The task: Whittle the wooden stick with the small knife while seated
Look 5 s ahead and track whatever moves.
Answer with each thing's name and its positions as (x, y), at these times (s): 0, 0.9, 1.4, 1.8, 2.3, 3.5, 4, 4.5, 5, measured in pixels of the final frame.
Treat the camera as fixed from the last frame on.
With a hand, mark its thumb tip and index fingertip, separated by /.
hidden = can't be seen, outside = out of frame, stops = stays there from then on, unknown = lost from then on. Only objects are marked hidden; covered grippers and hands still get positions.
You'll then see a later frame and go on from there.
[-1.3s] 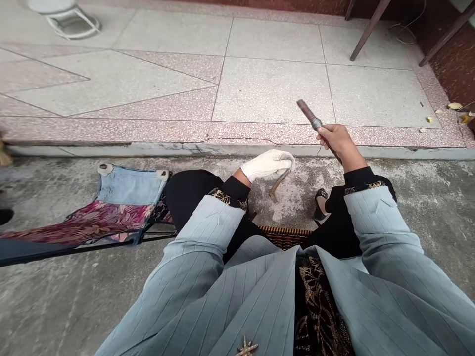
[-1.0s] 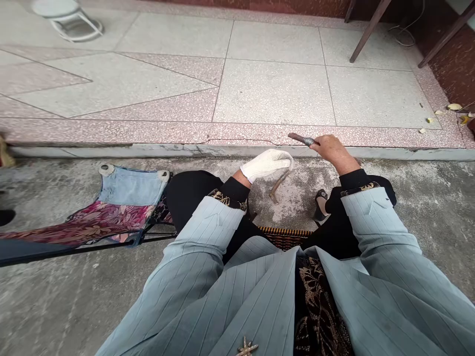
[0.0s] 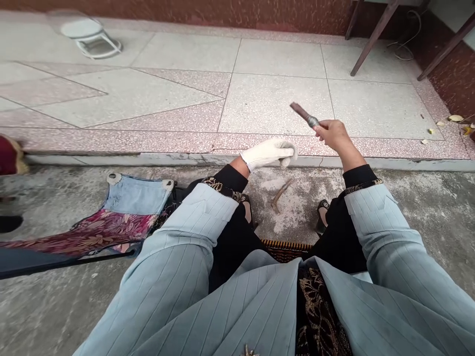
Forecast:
wooden stick wrapped with wire: (315, 124) (319, 118) (309, 173) (322, 121) (314, 156) (313, 164) (323, 120) (318, 135) (319, 127)
coil of thin gray wire: (289, 152) (289, 136) (292, 144) (289, 139) (292, 152) (293, 158) (293, 145) stops
left hand: (297, 154)/(297, 160) (294, 137)/(295, 145) (295, 147)/(297, 150) (294, 139)/(296, 146) (295, 155)/(296, 158) (297, 161)/(295, 163) (300, 146)/(299, 153) (298, 148)/(297, 154) (298, 143)/(298, 151)
right hand: (310, 125)/(313, 132) (315, 116)/(317, 124) (311, 176)/(315, 178) (321, 121)/(324, 132) (311, 160)/(317, 164) (307, 170)/(317, 170) (320, 117)/(321, 128) (316, 137)/(317, 142) (317, 131)/(318, 139)

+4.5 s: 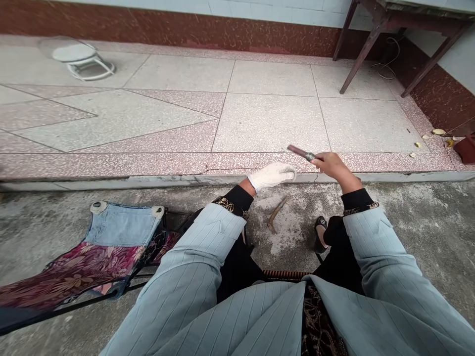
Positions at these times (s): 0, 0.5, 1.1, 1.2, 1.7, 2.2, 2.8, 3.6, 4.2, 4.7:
wooden stick wrapped with wire: (313, 159) (315, 157) (316, 162) (313, 179) (306, 187) (307, 162) (315, 195) (312, 165) (311, 179) (315, 160)
left hand: (294, 176)/(294, 180) (294, 172)/(295, 177) (293, 173)/(294, 177) (292, 174)/(293, 177) (293, 180)/(293, 182) (295, 178)/(292, 183) (297, 186)/(297, 188) (296, 184)/(294, 186) stops
right hand: (311, 162)/(313, 165) (312, 161)/(313, 167) (315, 165)/(317, 169) (312, 182)/(316, 185) (308, 191)/(307, 194) (304, 164)/(309, 171) (310, 202)/(315, 202) (308, 167)/(315, 171) (309, 185)/(308, 187) (311, 162)/(316, 167)

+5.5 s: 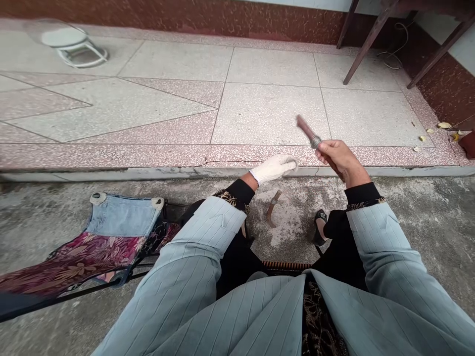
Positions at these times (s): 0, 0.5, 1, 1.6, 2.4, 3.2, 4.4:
wooden stick wrapped with wire: (319, 145) (313, 169) (308, 170) (314, 159) (332, 141) (308, 179) (326, 142)
coil of thin gray wire: (290, 164) (289, 165) (291, 169) (294, 174) (295, 172) (290, 167) (290, 166)
curved brown stick: (272, 207) (267, 205) (274, 204) (273, 204) (271, 209) (276, 203) (280, 195)
left hand: (298, 166)/(296, 173) (294, 168)/(294, 171) (296, 168)/(295, 173) (299, 176)/(297, 180) (298, 173)/(300, 181) (296, 168)/(294, 173) (296, 167)/(295, 175)
right hand: (316, 146)/(317, 153) (310, 173)/(314, 176) (307, 175)/(311, 179) (309, 162)/(316, 166) (330, 136)/(328, 146) (309, 184)/(311, 186) (326, 140)/(323, 148)

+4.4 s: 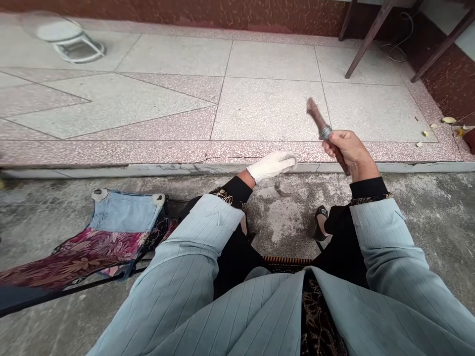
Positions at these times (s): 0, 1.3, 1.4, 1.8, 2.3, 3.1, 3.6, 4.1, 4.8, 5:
wooden stick wrapped with wire: (327, 135) (314, 157) (316, 159) (317, 162) (311, 165) (308, 164) (309, 160) (309, 159) (311, 203) (310, 193)
coil of thin gray wire: (290, 161) (289, 181) (289, 183) (293, 193) (292, 195) (290, 192) (289, 184) (289, 181) (293, 188) (291, 184)
curved brown stick: (280, 190) hidden hidden hidden hidden (297, 208) (280, 218) stops
left hand: (296, 161)/(295, 171) (295, 183)/(293, 188) (295, 186)/(294, 191) (299, 195)/(299, 199) (298, 197)/(298, 201) (298, 194)/(303, 194) (296, 186)/(296, 186) (293, 182)/(290, 178) (296, 192)/(301, 191) (298, 189)/(300, 187)
right hand: (327, 134)/(324, 142) (313, 157)/(316, 163) (315, 159)/(317, 165) (312, 162)/(318, 170) (305, 167)/(309, 172) (314, 165)/(305, 169) (306, 158)/(305, 164) (306, 155)/(305, 162) (314, 209)/(321, 210) (311, 198)/(309, 200)

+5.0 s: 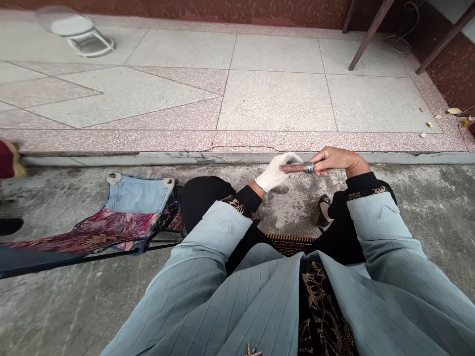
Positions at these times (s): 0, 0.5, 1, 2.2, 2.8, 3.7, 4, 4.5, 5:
wooden stick wrapped with wire: (312, 168) (319, 138) (311, 185) (317, 181) (322, 137) (319, 140) (314, 144) (318, 179) (322, 139)
coil of thin gray wire: (294, 161) (293, 161) (290, 164) (289, 170) (292, 172) (289, 167) (292, 172) (290, 171) (292, 168)
curved brown stick: (280, 190) (286, 204) stops
left hand: (300, 166)/(302, 165) (300, 165)/(302, 167) (294, 170)/(297, 171) (294, 173)/(294, 176) (299, 173)/(297, 180) (296, 168)/(296, 176) (300, 173)/(298, 180) (297, 174)/(295, 178) (297, 169)/(297, 175)
right hand: (313, 171)/(311, 175) (314, 138)/(320, 146) (314, 191)/(318, 191) (311, 189)/(321, 188) (317, 132)/(320, 141) (315, 140)/(319, 146) (311, 148)/(315, 152) (310, 189)/(319, 187) (319, 138)/(323, 144)

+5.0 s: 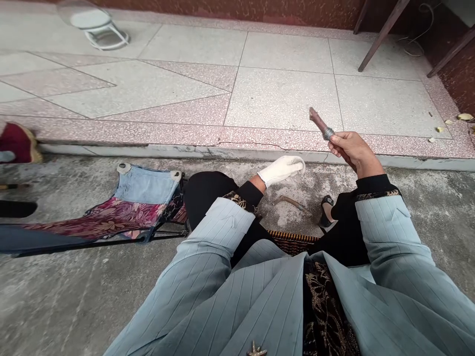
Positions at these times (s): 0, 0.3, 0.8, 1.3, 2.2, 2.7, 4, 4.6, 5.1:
wooden stick wrapped with wire: (331, 137) (322, 143) (323, 176) (335, 132) (314, 184) (326, 137) (323, 154) (319, 155) (313, 185)
curved brown stick: (291, 201) (291, 201) (291, 201) (291, 201) (291, 201) (291, 201) (291, 201) (288, 193) (288, 189)
left hand: (304, 166)/(303, 172) (306, 174)/(305, 178) (299, 170)/(299, 174) (305, 168)/(305, 174) (297, 164)/(297, 168) (305, 165)/(304, 171) (300, 163)/(300, 169) (307, 178)/(305, 181) (299, 166)/(299, 170)
right hand: (328, 136)/(331, 143) (316, 144)/(321, 150) (313, 188)/(324, 185) (331, 129)/(333, 138) (316, 189)/(317, 191) (323, 134)/(325, 144) (321, 159)/(320, 163) (316, 159)/(321, 160) (314, 192)/(317, 192)

